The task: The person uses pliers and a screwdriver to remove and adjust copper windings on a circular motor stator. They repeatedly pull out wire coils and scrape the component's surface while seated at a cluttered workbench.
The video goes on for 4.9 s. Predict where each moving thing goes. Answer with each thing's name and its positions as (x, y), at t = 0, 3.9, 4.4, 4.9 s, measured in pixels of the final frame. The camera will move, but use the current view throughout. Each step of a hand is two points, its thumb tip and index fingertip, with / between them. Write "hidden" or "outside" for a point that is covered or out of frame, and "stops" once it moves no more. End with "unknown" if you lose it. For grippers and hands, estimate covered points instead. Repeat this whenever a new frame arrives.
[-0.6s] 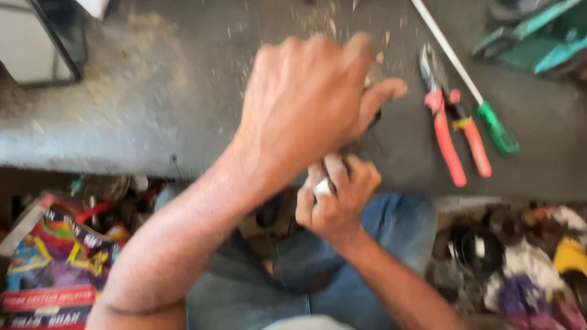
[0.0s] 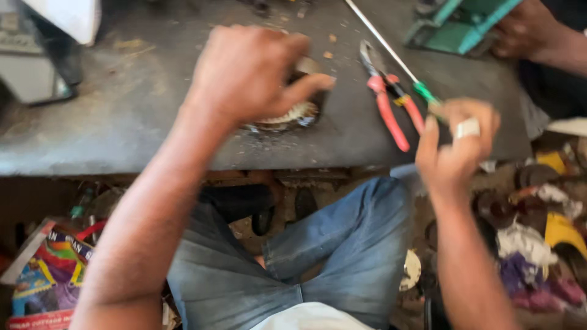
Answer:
long green-handled screwdriver: (396, 57) (380, 170) (367, 174) (356, 184)
right hand: (425, 121)/(425, 110) (437, 228)/(436, 214) (411, 218)/(410, 207) (394, 224)/(396, 200)

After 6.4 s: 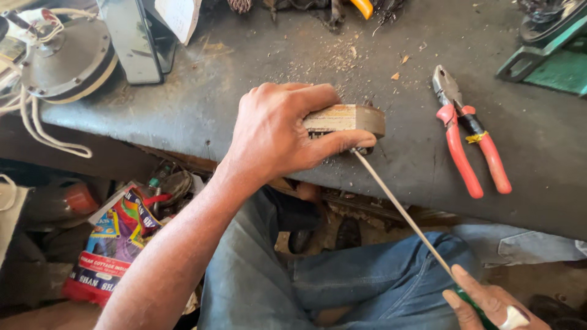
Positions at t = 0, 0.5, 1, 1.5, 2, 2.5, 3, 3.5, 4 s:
circular metal motor stator: (339, 124) (348, 118) (348, 114) (347, 110) (346, 109) (345, 117) (347, 118) (341, 121) (351, 115)
long green-handled screwdriver: (424, 238) (433, 235) (438, 230) (426, 229) (425, 223) (420, 232) (422, 237) (424, 236) (478, 242)
right hand: (461, 300)/(465, 274) (465, 304)/(467, 273) (469, 293)/(475, 280) (451, 287)/(458, 272) (454, 279)/(466, 253) (464, 290)/(470, 267) (462, 296)/(471, 271) (475, 302)/(476, 270) (565, 328)/(545, 283)

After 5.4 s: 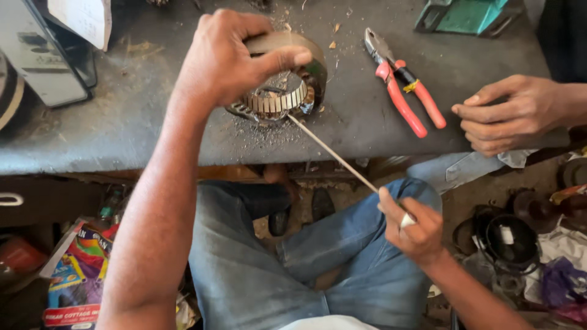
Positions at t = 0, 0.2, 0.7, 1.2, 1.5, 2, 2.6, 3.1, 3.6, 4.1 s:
circular metal motor stator: (278, 78) (278, 74) (277, 66) (275, 78) (274, 84) (285, 79) (277, 59) (275, 89) (277, 74) (272, 85)
long green-handled screwdriver: (353, 171) (353, 169) (346, 168) (335, 163) (343, 173) (312, 166) (269, 132) (411, 210) (323, 49) (305, 62)
left hand: (306, 57)/(269, 29) (300, 53)/(269, 16) (295, 43)/(260, 20) unknown
right hand: (386, 200)/(381, 186) (388, 201)/(383, 190) (376, 213)/(373, 192) (363, 221)/(360, 197) (371, 217)/(365, 191) (319, 200)/(321, 167) (271, 176)/(277, 152) (457, 273)/(446, 242) (356, 91)/(359, 66) (387, 107)/(434, 79)

